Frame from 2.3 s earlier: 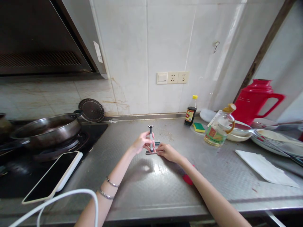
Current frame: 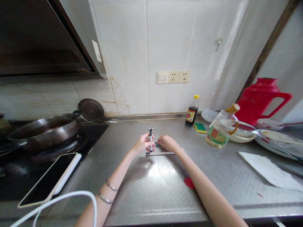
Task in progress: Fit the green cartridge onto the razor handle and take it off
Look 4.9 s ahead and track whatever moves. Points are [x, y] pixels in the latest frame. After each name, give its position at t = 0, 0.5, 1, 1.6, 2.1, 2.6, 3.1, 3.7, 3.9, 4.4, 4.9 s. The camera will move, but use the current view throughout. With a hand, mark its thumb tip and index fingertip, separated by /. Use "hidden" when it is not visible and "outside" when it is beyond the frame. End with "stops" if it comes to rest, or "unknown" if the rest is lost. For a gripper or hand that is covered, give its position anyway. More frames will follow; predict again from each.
green razor cartridge: [157, 143] [157, 140] [157, 136] [156, 138] [156, 137] [155, 136] [157, 132] [156, 133] stops
left hand: [156, 143]/[154, 139] [156, 141]/[153, 139] [154, 137]/[152, 137] [155, 138]/[153, 139] [154, 137]/[152, 138] [153, 136]/[152, 136] [153, 140]/[151, 139] [161, 148]/[155, 148] [162, 147]/[157, 146] stops
right hand: [159, 142]/[158, 145] [159, 140]/[158, 142] [160, 136]/[158, 138] [159, 137]/[157, 139] [161, 138]/[157, 135] [160, 137]/[157, 135] [161, 133]/[159, 131] [160, 134]/[158, 133] stops

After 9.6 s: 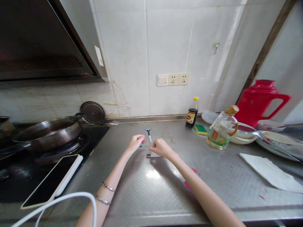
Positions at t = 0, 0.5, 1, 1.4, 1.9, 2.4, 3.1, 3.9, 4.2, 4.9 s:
green razor cartridge: [148, 129] [148, 137] stops
green razor cartridge: [142, 145] [142, 145] [142, 144] [142, 144] [143, 141] [155, 143] [155, 143] [155, 144] [154, 142] [150, 139]
left hand: [144, 137]/[146, 137] [140, 144]/[139, 145] [142, 146]/[141, 146] [140, 145]/[141, 146] [142, 143]/[142, 143] [152, 145]/[153, 144] [155, 146]/[154, 145] [157, 148]/[157, 149] [155, 144]/[154, 147] [151, 139]/[151, 141]
right hand: [152, 148]/[155, 152] [150, 150]/[151, 148] [151, 144]/[155, 148] [163, 136]/[165, 142] [161, 138]/[160, 140] [158, 141]/[156, 141] [158, 142]/[156, 142] [155, 143]/[153, 145] [155, 140]/[153, 141] [153, 140]/[152, 140]

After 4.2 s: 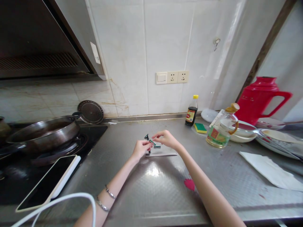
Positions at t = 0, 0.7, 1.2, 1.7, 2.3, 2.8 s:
left hand: [154, 143]/[153, 146] [150, 139]/[150, 141] [149, 139]/[149, 140] [149, 139]/[149, 141] [148, 139]/[149, 140] [139, 133]/[139, 135]
right hand: [154, 140]/[152, 141] [152, 140]/[151, 139] [161, 142]/[160, 143] [161, 143]/[160, 144] [161, 143]/[159, 143] [150, 148]/[151, 148]

